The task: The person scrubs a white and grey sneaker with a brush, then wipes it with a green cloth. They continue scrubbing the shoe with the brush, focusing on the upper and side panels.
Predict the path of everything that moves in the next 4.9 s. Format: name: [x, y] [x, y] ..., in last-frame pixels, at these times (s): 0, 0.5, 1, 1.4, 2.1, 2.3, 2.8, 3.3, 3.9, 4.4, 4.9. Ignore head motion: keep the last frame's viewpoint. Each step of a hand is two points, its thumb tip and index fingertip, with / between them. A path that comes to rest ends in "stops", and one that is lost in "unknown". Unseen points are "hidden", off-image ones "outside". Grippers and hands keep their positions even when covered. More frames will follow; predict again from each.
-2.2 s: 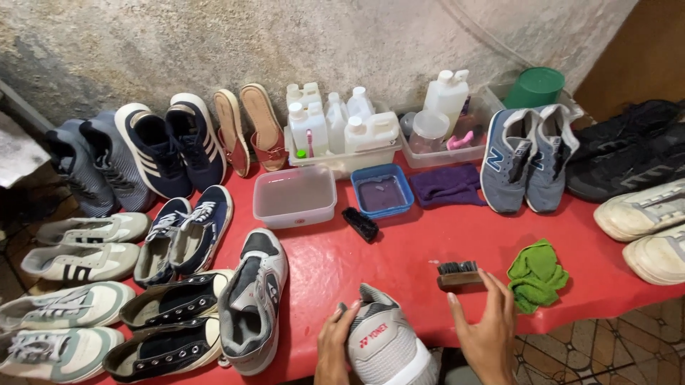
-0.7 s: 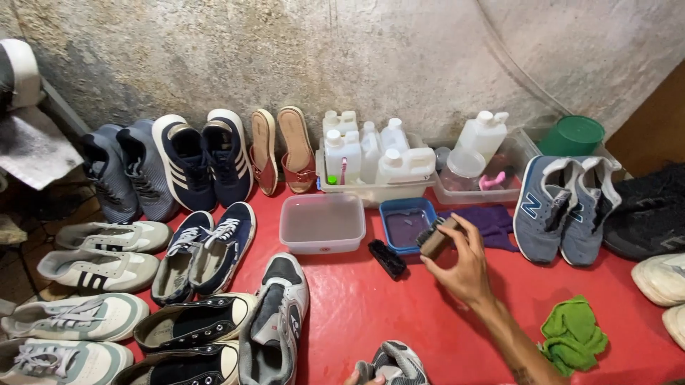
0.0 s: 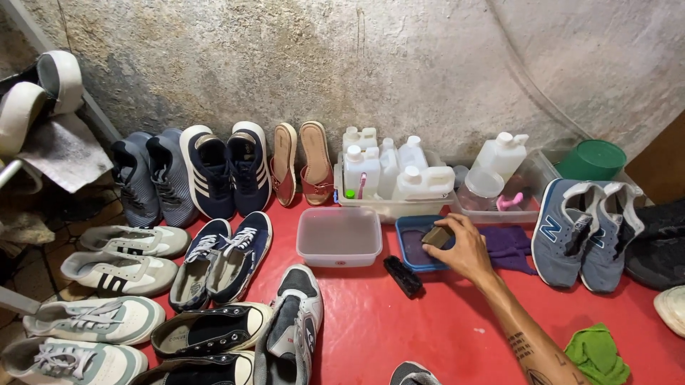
wooden scrub brush: [438, 237] [465, 281] outside outside outside outside outside outside outside outside outside
right hand: [425, 248]/[436, 226] [456, 304]/[469, 269] outside outside outside outside/[552, 376] outside outside outside outside outside

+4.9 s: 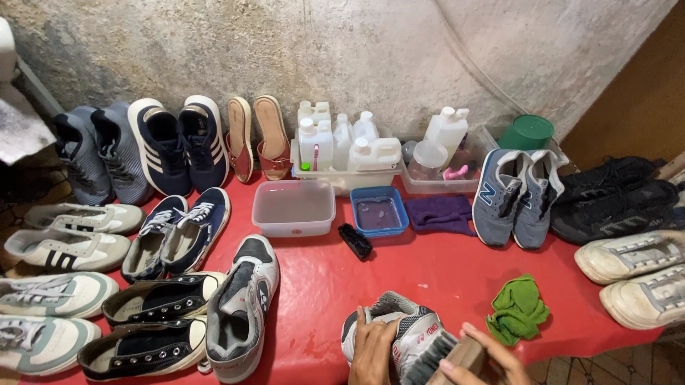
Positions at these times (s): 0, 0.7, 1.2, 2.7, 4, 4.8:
wooden scrub brush: [451, 361] [469, 352] [473, 348] [439, 368] [426, 371] [427, 360]
white and grey Yonex sneaker: [400, 333] [398, 339] [404, 347] [392, 340] [392, 337] [385, 334]
left hand: [403, 359]/[400, 319] [379, 348]/[390, 323] [442, 381]/[389, 324] outside/[373, 322] [380, 358]/[381, 328] [389, 362]/[387, 334]
right hand: [444, 365]/[460, 329] [469, 342]/[486, 308] [454, 368]/[469, 328] outside/[433, 349] outside/[408, 366] outside/[413, 340]

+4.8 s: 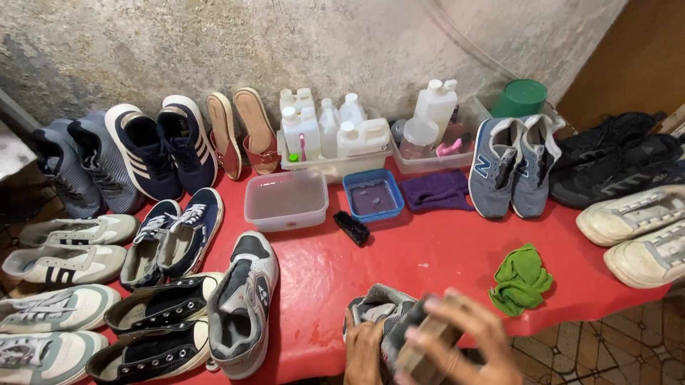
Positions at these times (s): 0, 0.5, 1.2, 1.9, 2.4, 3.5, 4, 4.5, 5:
wooden scrub brush: [424, 344] [431, 342] [429, 341] [443, 338] [432, 354] [434, 342] [464, 327] [461, 343] [459, 352]
white and grey Yonex sneaker: [383, 321] [389, 324] [386, 327] [390, 325] [383, 336] [379, 334] [396, 328] [402, 329] [403, 327]
left hand: [388, 348]/[386, 320] [388, 347]/[391, 320] [401, 355]/[395, 319] [389, 350]/[397, 317] [385, 353]/[394, 338] [387, 355]/[391, 344] [394, 338]/[400, 322] [412, 356]/[411, 313] [436, 355]/[405, 307]
right hand: [396, 377]/[407, 326] [403, 366]/[410, 322] [403, 362]/[403, 319] [416, 349]/[423, 312] [415, 377]/[411, 359] [423, 344]/[429, 308] [436, 342]/[442, 305] [434, 360]/[438, 325] [431, 359]/[435, 344]

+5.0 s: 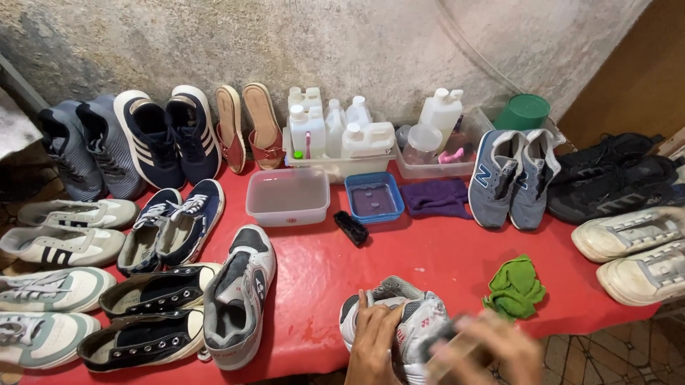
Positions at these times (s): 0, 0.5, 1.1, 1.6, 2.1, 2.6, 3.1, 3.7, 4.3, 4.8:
wooden scrub brush: [455, 351] [449, 359] [461, 348] [448, 349] [445, 345] [450, 344] [479, 329] [479, 326] [454, 349] [474, 337]
white and grey Yonex sneaker: [401, 323] [396, 322] [395, 322] [392, 322] [386, 319] [402, 315] [405, 313] [404, 316] [403, 321] [403, 326]
left hand: [432, 351]/[405, 304] [418, 365]/[395, 307] [407, 357]/[391, 307] [369, 349]/[387, 310] [373, 323]/[383, 301] [398, 335]/[403, 305] [416, 342]/[410, 288] [416, 336]/[418, 295] [435, 366]/[425, 304] outside/[424, 305]
right hand: [427, 357]/[432, 342] [425, 378]/[426, 354] [439, 371]/[453, 322] [445, 346]/[458, 321] [446, 336]/[452, 324] [461, 327]/[440, 332] [450, 335]/[460, 323] [441, 349]/[448, 334] [427, 382]/[422, 367] [448, 361]/[449, 341]

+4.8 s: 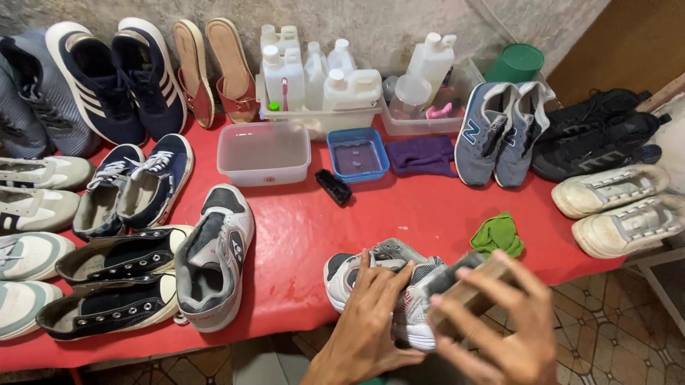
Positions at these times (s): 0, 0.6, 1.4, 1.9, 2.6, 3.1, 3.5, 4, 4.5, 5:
wooden scrub brush: [466, 295] [465, 309] [471, 295] [480, 290] [447, 318] [451, 318] [478, 303] [447, 318] [430, 321] [424, 318]
white and grey Yonex sneaker: [390, 287] [391, 289] [392, 297] [397, 298] [387, 292] [387, 290] [393, 296] [380, 297] [360, 299] [353, 300]
left hand: [429, 358]/[412, 264] [429, 357]/[412, 269] [399, 320]/[408, 281] [399, 320]/[408, 285] [406, 317]/[412, 293] [416, 336]/[413, 295] [400, 322]/[408, 298] [381, 321]/[394, 313] [350, 316]/[357, 324] [339, 319]/[345, 331]
right hand: [437, 320]/[439, 300] [436, 317]/[438, 320] [444, 300]/[463, 270] [456, 290]/[463, 258] [418, 332]/[414, 315] [403, 339]/[420, 309] [454, 305]/[468, 271] [441, 315]/[453, 294] [416, 342]/[416, 326] [419, 331]/[423, 313]

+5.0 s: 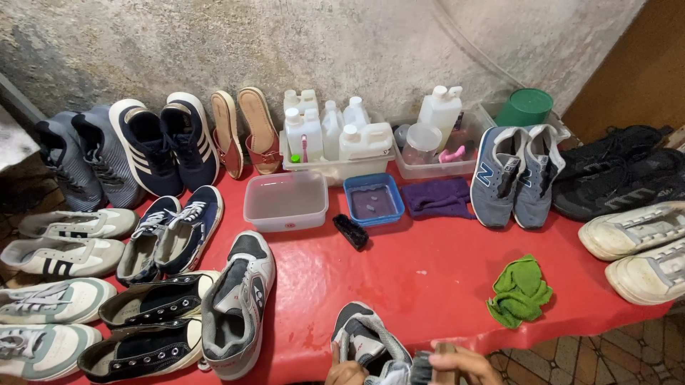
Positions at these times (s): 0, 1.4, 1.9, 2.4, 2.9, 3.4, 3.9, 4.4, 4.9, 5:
wooden scrub brush: [437, 366] [433, 355] [440, 359] [455, 350] [470, 337] [469, 337] [475, 344] [500, 335] [481, 354] [479, 352]
white and grey Yonex sneaker: [370, 344] [372, 341] [384, 333] [393, 326] [392, 329] [392, 327] [397, 328] [398, 324] stops
left hand: [356, 365]/[363, 378] [345, 343]/[355, 329] [386, 353]/[390, 342] [406, 357]/[407, 330] [407, 343]/[413, 335] [411, 346]/[414, 331] [439, 376]/[420, 325] [457, 377]/[422, 308] [453, 360]/[422, 306] [444, 363]/[422, 306]
right hand: [433, 380]/[436, 360] [422, 373]/[424, 345] [420, 366]/[430, 349] [434, 367]/[438, 348] [437, 350]/[445, 324] [431, 352]/[440, 324] [434, 367]/[438, 336] [448, 365]/[457, 336] [443, 363]/[454, 340] [446, 357]/[453, 338]

